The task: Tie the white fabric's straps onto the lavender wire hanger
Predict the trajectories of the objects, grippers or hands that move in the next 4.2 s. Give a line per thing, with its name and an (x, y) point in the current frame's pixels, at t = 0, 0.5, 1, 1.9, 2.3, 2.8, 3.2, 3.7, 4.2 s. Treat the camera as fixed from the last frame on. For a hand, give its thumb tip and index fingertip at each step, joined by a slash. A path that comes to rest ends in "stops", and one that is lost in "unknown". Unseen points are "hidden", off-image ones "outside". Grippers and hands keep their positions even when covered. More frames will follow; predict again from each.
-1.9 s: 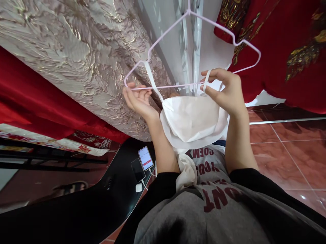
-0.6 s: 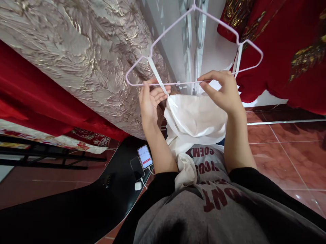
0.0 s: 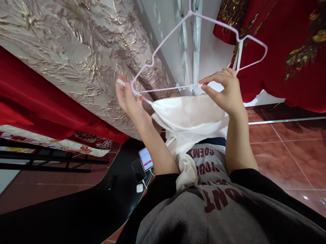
lavender wire hanger: (196, 54) (188, 54) (187, 54) (192, 53) (193, 53) (191, 54) (191, 53) (193, 52) (195, 52)
white fabric with straps: (191, 120) (194, 121) (192, 121) (191, 119) (192, 119) (193, 120) (199, 119) (196, 121) (195, 121)
left hand: (120, 82)/(124, 74) (141, 76)/(150, 85) (152, 80)/(150, 85) (133, 90)/(132, 85) (146, 64)/(143, 65) (135, 81)/(143, 84) (135, 78)/(145, 87) (139, 78)/(147, 88) (141, 78)/(151, 89)
right hand: (198, 87)/(199, 87) (227, 77)/(228, 67) (231, 63)/(226, 47) (202, 81)/(204, 80) (200, 83)/(204, 82) (197, 87)/(199, 84) (252, 60)/(257, 55) (232, 51)/(244, 37) (219, 74)/(220, 71)

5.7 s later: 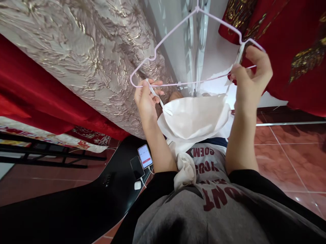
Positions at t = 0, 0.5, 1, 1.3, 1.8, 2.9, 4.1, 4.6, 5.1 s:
white fabric with straps: (195, 120) (194, 120) (194, 120) (194, 120) (202, 117) (194, 117) (201, 118) (200, 120) (196, 119)
left hand: (146, 76)/(152, 82) (144, 77)/(151, 84) (143, 79)/(149, 85) (146, 77)/(151, 85) (145, 80)/(150, 86) (141, 69)/(142, 67) (133, 80)/(138, 82) (134, 76)/(141, 81) (147, 76)/(160, 87)
right hand: (232, 65)/(238, 52) (229, 69)/(233, 62) (233, 64)/(232, 68) (232, 53)/(227, 48) (281, 56)/(315, 22) (209, 83)/(207, 83) (253, 55)/(260, 47) (242, 55)/(244, 41) (197, 89)/(194, 86)

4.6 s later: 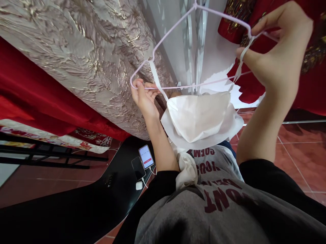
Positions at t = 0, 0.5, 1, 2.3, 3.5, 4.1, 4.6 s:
left hand: (134, 78)/(141, 82) (147, 77)/(160, 87) (117, 64)/(129, 51) (153, 78)/(156, 79) (155, 60)/(154, 61) (136, 75)/(153, 85) (131, 73)/(148, 87)
right hand: (241, 55)/(243, 40) (197, 89)/(194, 87) (198, 89)/(195, 88) (254, 41)/(276, 8) (207, 82)/(212, 77) (214, 77)/(218, 69) (244, 56)/(250, 48)

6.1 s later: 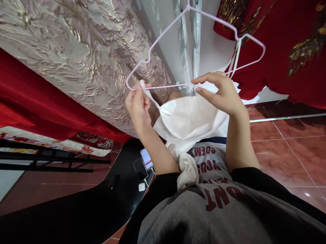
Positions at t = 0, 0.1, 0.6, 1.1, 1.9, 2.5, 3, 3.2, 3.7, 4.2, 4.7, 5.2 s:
white fabric with straps: (191, 120) (192, 120) (194, 120) (198, 116) (192, 120) (195, 118) (195, 120) (196, 119) (197, 119) (194, 119) (196, 116) (193, 120)
left hand: (135, 82)/(141, 82) (137, 79)/(146, 84) (148, 78)/(151, 82) (147, 77)/(149, 82) (132, 92)/(125, 86) (145, 63)/(151, 62) (139, 78)/(144, 80) (138, 75)/(148, 82) (139, 77)/(147, 84) (149, 79)/(157, 89) (118, 58)/(140, 53) (139, 81)/(147, 84)
right hand: (193, 91)/(191, 87) (197, 85)/(195, 83) (224, 68)/(226, 66) (274, 44)/(295, 14) (204, 78)/(206, 78) (199, 84)/(202, 79) (197, 86)/(200, 82) (221, 71)/(226, 62) (230, 48)/(237, 43) (192, 92)/(190, 86) (195, 89)/(193, 85) (198, 87)/(194, 82)

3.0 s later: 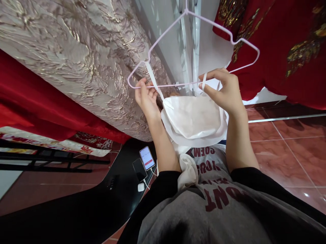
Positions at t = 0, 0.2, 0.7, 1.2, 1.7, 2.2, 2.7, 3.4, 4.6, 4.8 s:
lavender wire hanger: (191, 52) (191, 51) (193, 51) (193, 53) (193, 51) (193, 51) (189, 52) (189, 51) (181, 52) (184, 51)
white fabric with straps: (194, 120) (195, 120) (196, 120) (192, 119) (195, 117) (192, 120) (194, 120) (198, 118) (188, 115) (188, 115)
left hand: (138, 78)/(143, 81) (137, 75)/(147, 82) (138, 77)/(147, 84) (148, 79)/(156, 89) (116, 59)/(139, 54) (138, 81)/(146, 85) (148, 76)/(155, 80) (149, 78)/(156, 84) (114, 72)/(108, 68) (121, 76)/(110, 66)
right hand: (196, 87)/(199, 83) (220, 72)/(225, 62) (228, 49)/(235, 44) (191, 93)/(189, 86) (194, 90)/(192, 86) (197, 87)/(193, 82) (223, 69)/(225, 65) (275, 62)/(288, 43) (212, 74)/(208, 83) (212, 73)/(209, 78)

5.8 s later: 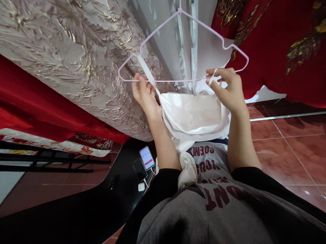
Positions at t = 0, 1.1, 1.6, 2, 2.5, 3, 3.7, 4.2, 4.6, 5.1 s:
lavender wire hanger: (182, 51) (187, 50) (191, 50) (189, 50) (188, 49) (191, 50) (185, 50) (187, 50) stops
white fabric with straps: (193, 117) (201, 115) (195, 118) (193, 118) (192, 120) (188, 120) (190, 119) stops
left hand: (134, 73)/(139, 72) (141, 81)/(146, 82) (143, 76)/(148, 82) (144, 78)/(151, 82) (144, 84)/(155, 84) (130, 83)/(133, 81) (139, 79)/(143, 81) (139, 82)/(144, 85) stops
right hand: (205, 81)/(204, 75) (260, 65)/(270, 47) (235, 55)/(237, 44) (199, 81)/(196, 77) (198, 89)/(195, 82) (197, 89)/(196, 83) (217, 71)/(229, 46) (227, 58)/(225, 61) (223, 53)/(229, 54) (229, 34)/(226, 21)

